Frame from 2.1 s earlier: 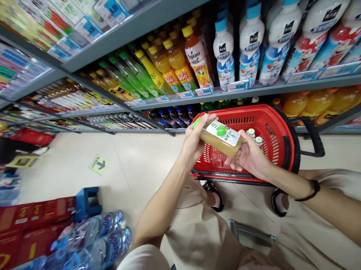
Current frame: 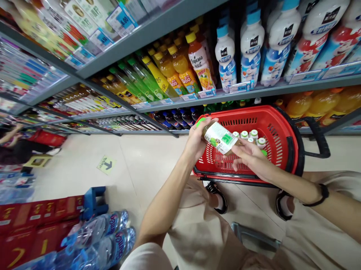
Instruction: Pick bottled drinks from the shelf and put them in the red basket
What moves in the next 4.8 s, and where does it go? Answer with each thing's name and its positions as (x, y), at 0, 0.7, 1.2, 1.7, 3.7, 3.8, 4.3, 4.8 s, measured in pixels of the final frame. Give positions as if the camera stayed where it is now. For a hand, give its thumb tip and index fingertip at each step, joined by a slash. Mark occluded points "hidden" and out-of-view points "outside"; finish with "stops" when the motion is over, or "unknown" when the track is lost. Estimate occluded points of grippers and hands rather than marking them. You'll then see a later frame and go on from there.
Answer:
green-capped juice bottle with white label: (219, 137) (224, 151) (248, 153) (255, 153) (260, 156) stops
left hand: (212, 117)/(213, 120) (230, 149)/(224, 147) (253, 154)/(247, 151) (262, 153)/(256, 153) outside outside outside unknown
right hand: (230, 146)/(227, 142) (229, 185)/(228, 186) (226, 193)/(226, 194) (229, 193)/(227, 193) (230, 185)/(228, 178) (230, 185)/(228, 178) (229, 181)/(228, 175) (222, 147)/(223, 162)

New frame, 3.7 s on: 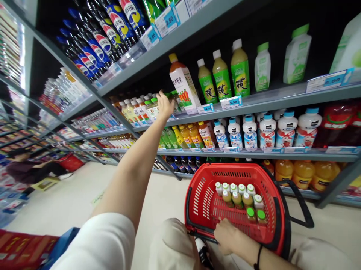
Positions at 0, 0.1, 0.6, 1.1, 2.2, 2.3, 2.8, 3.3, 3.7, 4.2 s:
green-capped juice bottle with white label: (171, 105) (172, 105) (168, 107) hidden (219, 189) (218, 189) (217, 191) (222, 192) (229, 205) (217, 191)
left hand: (174, 101)/(166, 92) (173, 100)/(164, 92) (165, 103)/(161, 97) unknown
right hand: (219, 248)/(219, 239) (219, 248)/(219, 239) (218, 241)/(219, 234) (213, 198)/(212, 214) (211, 200)/(220, 189) (210, 201)/(219, 190) (211, 203)/(219, 189) (219, 200)/(221, 185) (223, 208)/(220, 190) (214, 195)/(218, 191)

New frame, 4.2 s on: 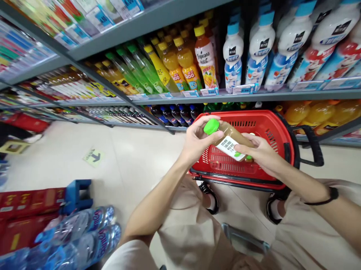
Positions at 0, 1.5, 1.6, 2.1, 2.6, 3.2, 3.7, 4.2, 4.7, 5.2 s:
green-capped juice bottle with white label: (230, 140) (229, 168) (221, 160) (219, 148) (224, 151) (222, 144) (221, 138) (212, 146) (208, 147) (212, 147)
left hand: (226, 134)/(220, 121) (245, 167)/(243, 166) (229, 143)/(226, 146) (213, 122)/(214, 126) (218, 125)/(221, 128) (212, 124)/(217, 115) (213, 119)/(217, 118) (202, 124)/(207, 118) (191, 116)/(201, 120) (191, 113)/(205, 117)
right hand: (232, 145)/(231, 140) (225, 156)/(229, 187) (225, 151)/(222, 184) (225, 156)/(219, 159) (235, 146)/(229, 172) (234, 143)/(229, 152) (226, 153)/(231, 135) (229, 157)/(220, 155) (218, 172)/(225, 151) (219, 171)/(234, 143)

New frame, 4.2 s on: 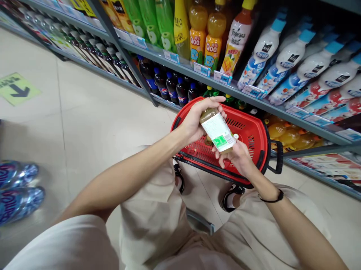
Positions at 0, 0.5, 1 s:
left hand: (219, 104)/(224, 101) (212, 91)/(218, 100) (212, 88)/(222, 99)
right hand: (233, 144)/(218, 141) (215, 155)/(223, 139) (213, 155)/(235, 134)

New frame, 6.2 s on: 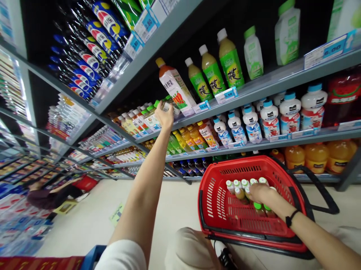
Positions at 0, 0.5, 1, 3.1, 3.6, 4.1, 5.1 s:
green-capped juice bottle with white label: (168, 110) (151, 116) (227, 184) (236, 212) (240, 198) (235, 207) (221, 185)
left hand: (170, 104)/(162, 100) (146, 115)/(137, 110) (225, 182)/(216, 176) (251, 237)/(239, 204) (241, 214)/(231, 188) (246, 225)/(238, 200) (208, 174)/(216, 176)
right hand: (248, 196)/(250, 196) (235, 187)/(239, 192) (231, 179)/(225, 189) unknown

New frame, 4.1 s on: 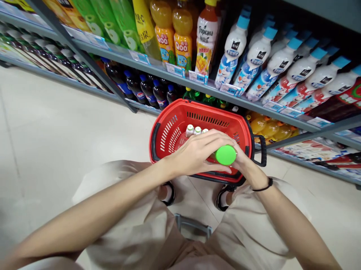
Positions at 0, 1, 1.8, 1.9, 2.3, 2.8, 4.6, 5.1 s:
green-capped juice bottle with white label: (226, 155) (216, 126) (207, 119) (208, 118) (212, 120) (214, 129) hidden (198, 151)
left hand: (231, 174)/(237, 150) (206, 104)/(206, 114) (197, 96)/(203, 99) (196, 94)/(204, 97) (198, 94)/(207, 97) (212, 112)/(211, 111) unknown

